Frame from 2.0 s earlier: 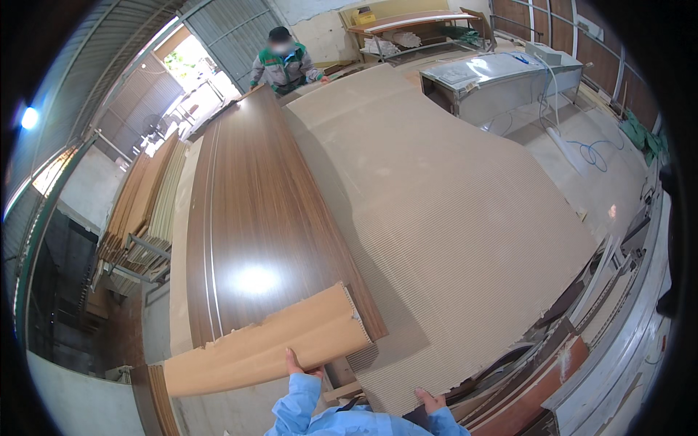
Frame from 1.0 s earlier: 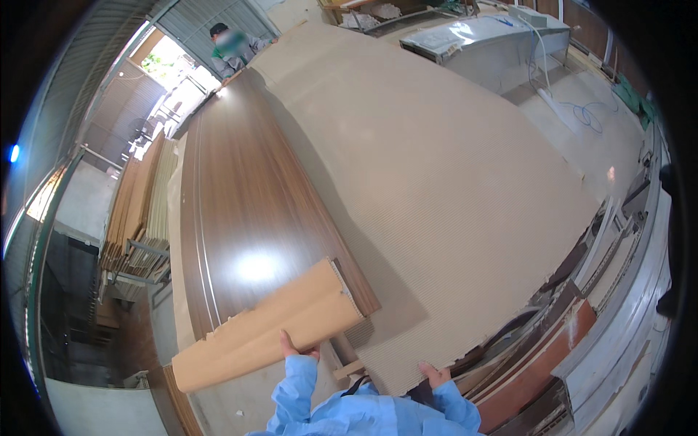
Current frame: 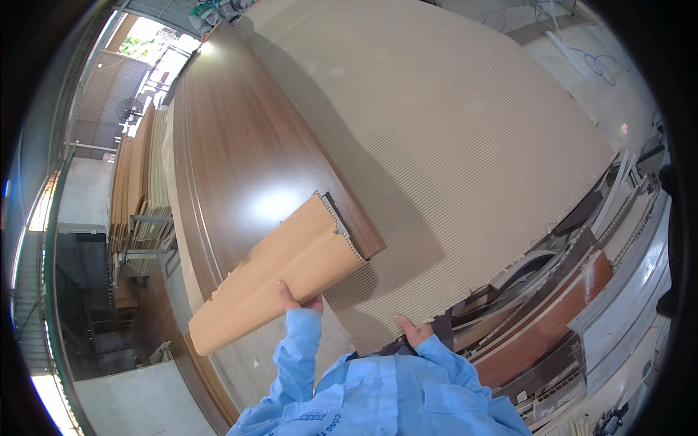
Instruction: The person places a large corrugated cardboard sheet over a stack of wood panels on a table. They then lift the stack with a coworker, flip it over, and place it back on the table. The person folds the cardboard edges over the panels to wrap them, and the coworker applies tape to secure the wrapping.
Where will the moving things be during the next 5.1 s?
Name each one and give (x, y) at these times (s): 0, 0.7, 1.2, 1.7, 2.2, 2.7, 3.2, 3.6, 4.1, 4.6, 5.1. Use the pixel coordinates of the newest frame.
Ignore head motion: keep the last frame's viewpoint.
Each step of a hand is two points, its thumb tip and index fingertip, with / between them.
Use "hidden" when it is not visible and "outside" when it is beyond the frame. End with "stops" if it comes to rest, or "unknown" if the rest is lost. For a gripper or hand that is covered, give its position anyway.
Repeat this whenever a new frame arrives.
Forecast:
wide corrugated cardboard sheet: (420, 125) (428, 138) (419, 123) (418, 125) (411, 108) (388, 74) (398, 72) (402, 74) (421, 102) (398, 54) (118, 179)
corrugated cardboard sheet with torn edge: (278, 272) (284, 276) (278, 277) (280, 278) (280, 279) (283, 286) (309, 345) stops
glossy brown wood door panel: (249, 150) (250, 151) (247, 148) (250, 151) (246, 148) (188, 260) stops
left hand: (277, 283)/(290, 282) (280, 282)/(291, 283) (281, 283)/(293, 283) (283, 284)/(294, 284) (296, 289)/(310, 288) (296, 264)/(269, 240) (342, 379)/(342, 343) (386, 377)/(377, 320) (364, 345)/(375, 319) (378, 332)/(379, 314) (407, 317)/(402, 308)
right hand: (398, 319)/(398, 319) (393, 327)/(394, 318) (394, 327)/(396, 317) (400, 330)/(400, 320) (397, 331)/(400, 315) (397, 325)/(398, 313) (396, 328)/(399, 320) (398, 328)/(399, 326) (574, 242)/(565, 235) (654, 136)/(648, 126) unknown

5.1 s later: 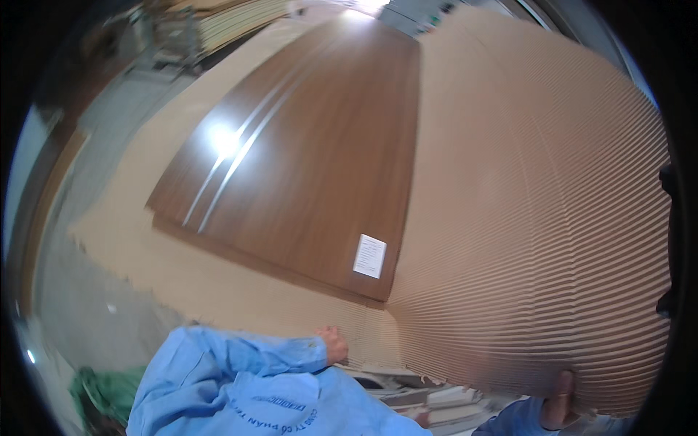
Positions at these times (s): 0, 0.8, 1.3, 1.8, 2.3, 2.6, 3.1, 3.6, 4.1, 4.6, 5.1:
wide corrugated cardboard sheet: (513, 185) (281, 160) (318, 148) (273, 173) (305, 123) stops
corrugated cardboard sheet with torn edge: (207, 283) (207, 283) (207, 283) (207, 283) (207, 283) (194, 137) (172, 130) (158, 118) (149, 115) (185, 130) (213, 119)
left hand: (335, 351)/(335, 342) (344, 366)/(347, 352) (313, 351)/(314, 333) (331, 351)/(327, 331) (120, 266)/(122, 270) (116, 244)/(123, 239) (74, 253)/(82, 242) (71, 246)/(79, 234) (69, 232)/(83, 217) (106, 201)/(116, 204) (107, 191)/(118, 199)
right hand: (567, 373)/(590, 357) (198, 305)/(199, 302) (189, 323)/(192, 322) (263, 195)/(271, 162) (248, 207)/(265, 171) (246, 204)/(281, 177) (199, 217)/(236, 194) (166, 228)/(195, 197) (174, 235)/(195, 202) (190, 249)/(203, 212) (194, 240)/(204, 226)

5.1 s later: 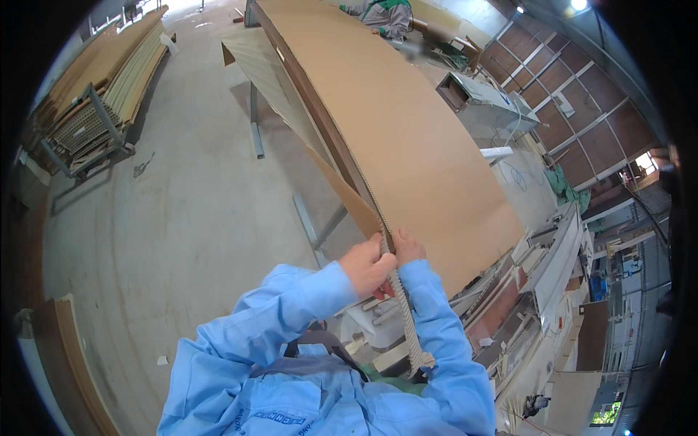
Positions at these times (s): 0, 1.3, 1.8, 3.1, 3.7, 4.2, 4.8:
corrugated cardboard sheet with torn edge: (311, 147) (288, 129) (285, 135) (281, 130) (274, 118) (272, 114) (279, 119)
left hand: (388, 259)/(395, 257) (295, 214)/(302, 216) (290, 211)/(299, 211) (289, 210)/(296, 213) (298, 209)/(306, 212) stops
right hand: (399, 248)/(397, 233) (396, 263)/(398, 242) (395, 262)/(396, 239) (394, 264)/(396, 238) (401, 275)/(416, 247) (408, 266)/(416, 241) (404, 270)/(413, 243)

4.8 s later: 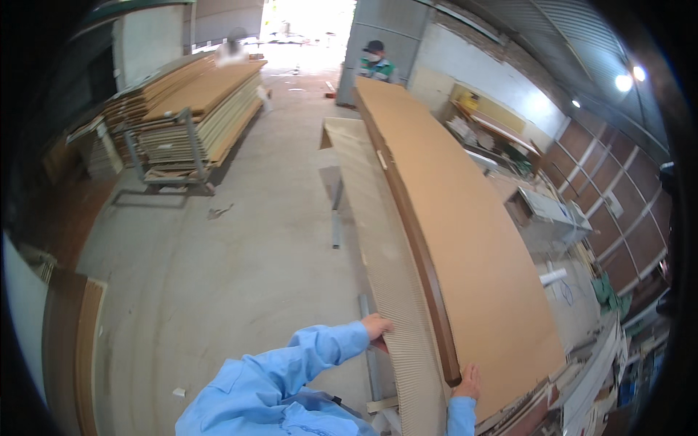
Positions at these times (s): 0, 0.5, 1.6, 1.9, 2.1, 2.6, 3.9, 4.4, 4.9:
wide corrugated cardboard sheet: (458, 213) (458, 213) (458, 213) (458, 213) (458, 213) (458, 213) (458, 213) (464, 211) (489, 208)
corrugated cardboard sheet with torn edge: (384, 234) (384, 253) (382, 247) (384, 247) (388, 250) (394, 251) (390, 266) (426, 233) (446, 244)
left hand: (393, 327)/(399, 329) (387, 326)/(392, 328) (390, 328)/(396, 328) (390, 327)/(396, 328) (399, 324)/(405, 326) (399, 326)/(407, 329) (387, 331)/(393, 336) (481, 313)/(482, 327) (479, 349)/(485, 319)
right hand: (457, 387)/(471, 365) (457, 384)/(469, 365) (461, 384)/(471, 363) (461, 384)/(470, 364) (461, 387)/(470, 367) (463, 387)/(469, 369) (459, 389)/(465, 372) (492, 384)/(494, 371) (563, 356)/(561, 346)

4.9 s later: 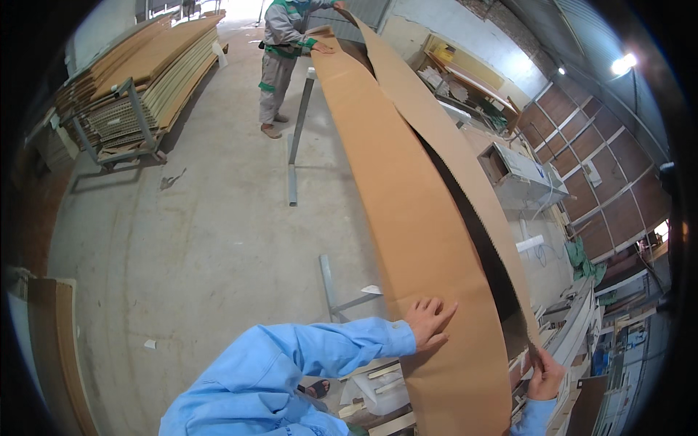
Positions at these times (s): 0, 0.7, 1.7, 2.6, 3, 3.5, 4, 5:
wide corrugated cardboard sheet: (464, 180) (468, 194) (421, 233) stops
corrugated cardboard sheet with torn edge: (409, 207) (405, 214) (399, 322) stops
left hand: (444, 339)/(452, 304) (440, 348)/(440, 340) (318, 190)/(318, 193) (334, 85)/(321, 90) (333, 80)/(325, 84) (338, 88)/(345, 88) (353, 157)/(372, 157) (382, 345)/(424, 345)
right hand: (539, 360)/(539, 348) (490, 385)/(490, 367) (411, 215)/(422, 203) (341, 109)/(361, 100) (332, 113)/(349, 105) (325, 131)/(351, 122) (354, 161)/(373, 165) (408, 390)/(391, 410)

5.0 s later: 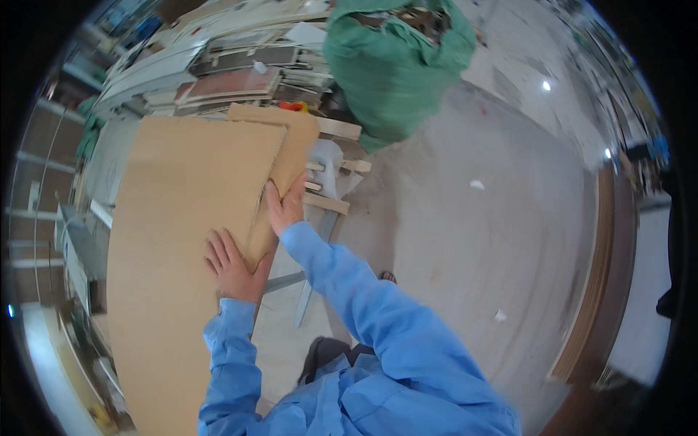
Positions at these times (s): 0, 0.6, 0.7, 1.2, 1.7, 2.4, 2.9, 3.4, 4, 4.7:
orange tape dispenser with yellow tape: (292, 107) (292, 107) (292, 107) (292, 107) (292, 107) (297, 112) (111, 149) (119, 324) stops
left hand: (267, 260)/(223, 233) (291, 218)/(236, 205) (289, 211)/(239, 204) (294, 218)/(247, 207) (296, 198)/(251, 208) (206, 271)/(200, 303) (214, 248)/(204, 280) (224, 253)/(221, 287) (122, 260)/(117, 281) (139, 258)/(123, 277)
right hand: (272, 186)/(306, 170) (315, 154)/(309, 146) (315, 153)/(305, 145) (318, 146)/(302, 156) (312, 104)/(314, 106) (299, 111)/(301, 107) (130, 137)/(115, 141) (151, 283)/(139, 301) (137, 174)/(127, 193) (113, 170)/(114, 173)

